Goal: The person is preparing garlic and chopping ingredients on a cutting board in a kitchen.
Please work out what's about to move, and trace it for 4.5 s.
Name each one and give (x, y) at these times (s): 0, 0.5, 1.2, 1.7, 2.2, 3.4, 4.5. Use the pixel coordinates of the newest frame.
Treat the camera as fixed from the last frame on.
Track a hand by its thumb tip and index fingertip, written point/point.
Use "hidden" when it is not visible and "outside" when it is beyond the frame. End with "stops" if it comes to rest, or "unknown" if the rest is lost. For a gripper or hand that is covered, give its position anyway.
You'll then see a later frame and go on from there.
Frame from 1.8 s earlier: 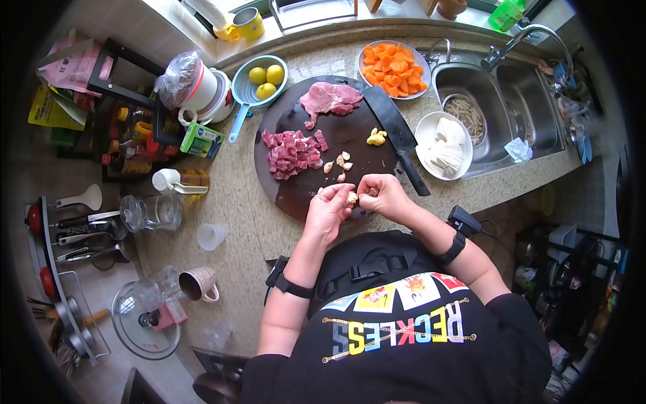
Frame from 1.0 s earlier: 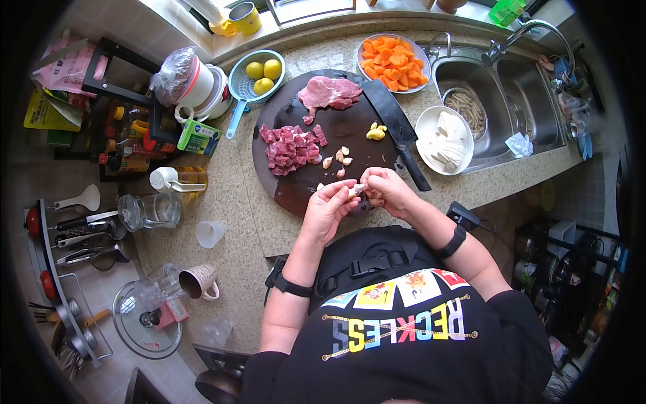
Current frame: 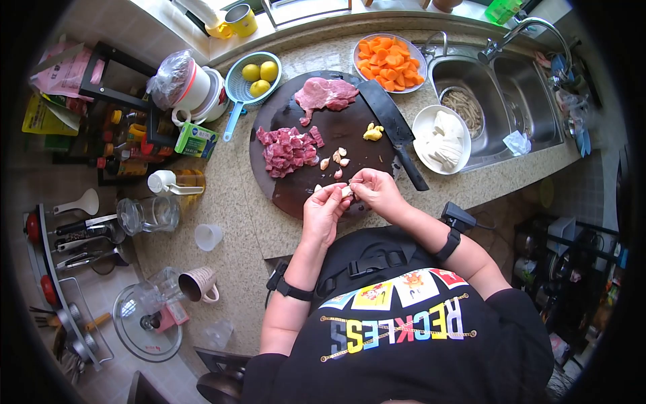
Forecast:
left hand: (336, 185)/(343, 181) (335, 186)/(336, 180) (343, 185)/(347, 180) (332, 186)/(339, 177) (345, 192)/(341, 183) (349, 192)/(344, 183) (343, 194)/(340, 180)

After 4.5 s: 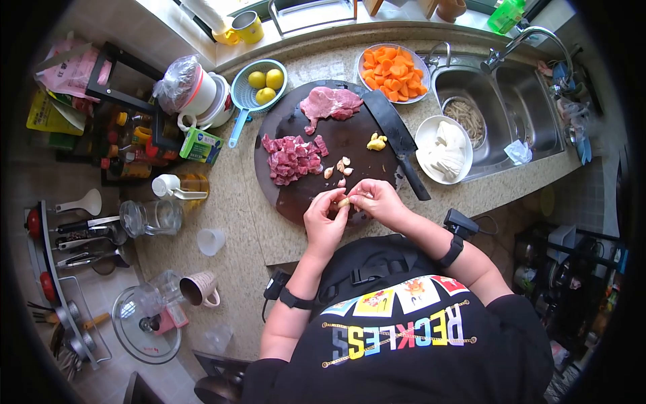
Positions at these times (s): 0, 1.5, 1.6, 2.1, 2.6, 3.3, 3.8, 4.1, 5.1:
large garlic clove: (343, 203) (355, 201) (357, 201) (345, 198) (343, 197) (349, 200) (344, 196) (338, 196) (317, 198)
left hand: (347, 203)/(344, 189) (354, 202)/(356, 196) (356, 203)/(358, 197) (345, 198)/(344, 190) (341, 197)/(340, 190) (345, 197)/(345, 193) (336, 192)/(342, 185) (333, 195)/(335, 183) (315, 197)/(310, 191)
right hand: (352, 195)/(352, 196) (358, 198)/(365, 198) (359, 198)/(366, 198) (358, 195)/(361, 198) (353, 192)/(352, 193) (354, 194)/(360, 198) (361, 180)/(363, 190) (369, 177)/(370, 187) (361, 181)/(359, 183)

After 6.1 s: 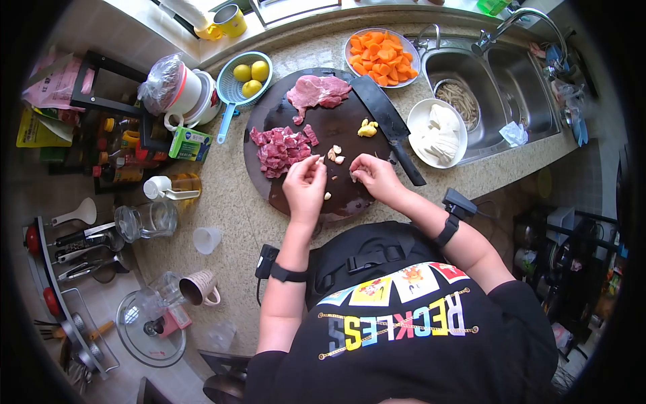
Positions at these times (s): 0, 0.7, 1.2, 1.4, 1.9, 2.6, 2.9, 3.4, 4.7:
pinkish garlic clove: (321, 160) (315, 183) (329, 184) (334, 185) (341, 186) (342, 187) (336, 185) (342, 189) (342, 188)
left hand: (323, 162)/(320, 155) (307, 179)/(309, 171) (320, 182)/(323, 176) (325, 182)/(330, 178) (333, 182)/(339, 181) (336, 185)/(341, 182) (327, 181)/(336, 181) (337, 184)/(341, 183) (333, 187)/(341, 183)
right hand: (355, 172)/(356, 168) (358, 152)/(362, 152) (343, 178)/(340, 180) (341, 183)/(340, 180) (346, 186)/(349, 187) (346, 188)/(351, 188) (344, 184)/(347, 185) (348, 190)/(350, 187) (345, 185)/(349, 186)

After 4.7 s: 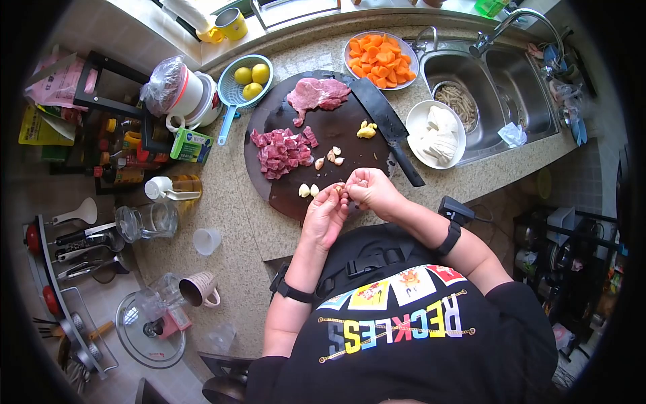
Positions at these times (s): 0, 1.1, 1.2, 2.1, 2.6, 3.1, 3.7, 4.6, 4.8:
pinkish garlic clove: (341, 188) (345, 186) (345, 185) (341, 187) (332, 191) (326, 188) (326, 190) hidden hidden
small garlic clove: (339, 162) (339, 162) (339, 162) (339, 162) (339, 162) (339, 162) (339, 165) (341, 187) (343, 187)
left hand: (332, 187)/(340, 183) (338, 186)/(338, 178) (334, 187)/(338, 179) (333, 185)/(336, 182) (333, 191)/(332, 183) (324, 185)/(322, 179) (317, 178)/(317, 171) (337, 190)/(339, 181) (339, 190)/(342, 182)
right hand: (345, 185)/(348, 186) (347, 173)/(350, 178) (349, 171)/(350, 175) (343, 183)/(352, 183) (351, 178)/(351, 174) (348, 170)/(352, 172) (341, 163)/(347, 161) (343, 185)/(346, 187) (342, 184)/(347, 186)

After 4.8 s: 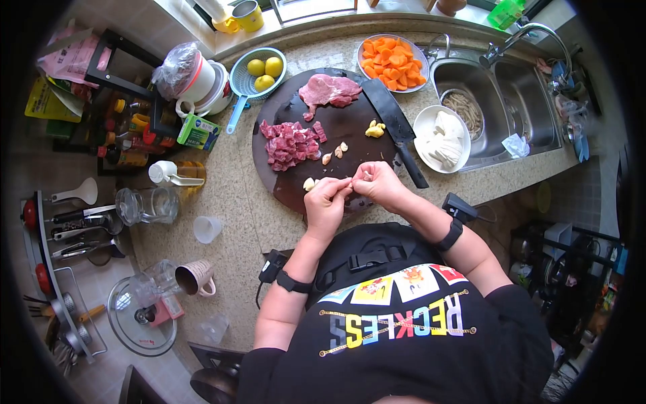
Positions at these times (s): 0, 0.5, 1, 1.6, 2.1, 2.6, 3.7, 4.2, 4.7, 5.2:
left hand: (346, 185)/(349, 178) (344, 186)/(350, 178) (345, 182)/(350, 175) (335, 176)/(342, 172) (343, 180)/(344, 174) (347, 179)/(347, 174) (338, 178)/(339, 172) (345, 182)/(346, 176) (338, 177)/(343, 172) (333, 177)/(338, 171)
right hand: (349, 180)/(354, 182) (353, 184)/(359, 187) (352, 182)/(358, 184) (354, 176)/(356, 179) (348, 175)/(348, 177) (349, 176)/(355, 176) (349, 174)/(350, 177) (350, 180)/(353, 182) (350, 176)/(352, 179) (360, 167)/(359, 171)

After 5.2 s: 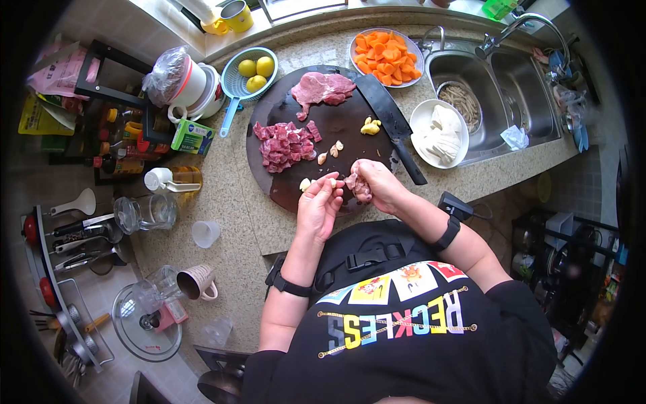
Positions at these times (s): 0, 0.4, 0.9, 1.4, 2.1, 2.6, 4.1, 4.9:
tan garlic clove: (322, 158) (322, 158) (320, 155) (335, 174) (343, 180) (343, 180) stops
left hand: (328, 178)/(334, 171) (336, 182)/(336, 175) (326, 157)/(324, 158) (325, 167)/(328, 164) (336, 175)/(338, 173) (336, 173)/(336, 171) (340, 180)/(334, 165) (329, 177)/(329, 171)
right hand: (356, 166)/(355, 171) (355, 166)/(360, 171) (352, 166)/(360, 167) (345, 173)/(343, 173) (348, 179)/(350, 182) (347, 177)/(349, 181) (346, 173)/(345, 175) (350, 176)/(352, 174)

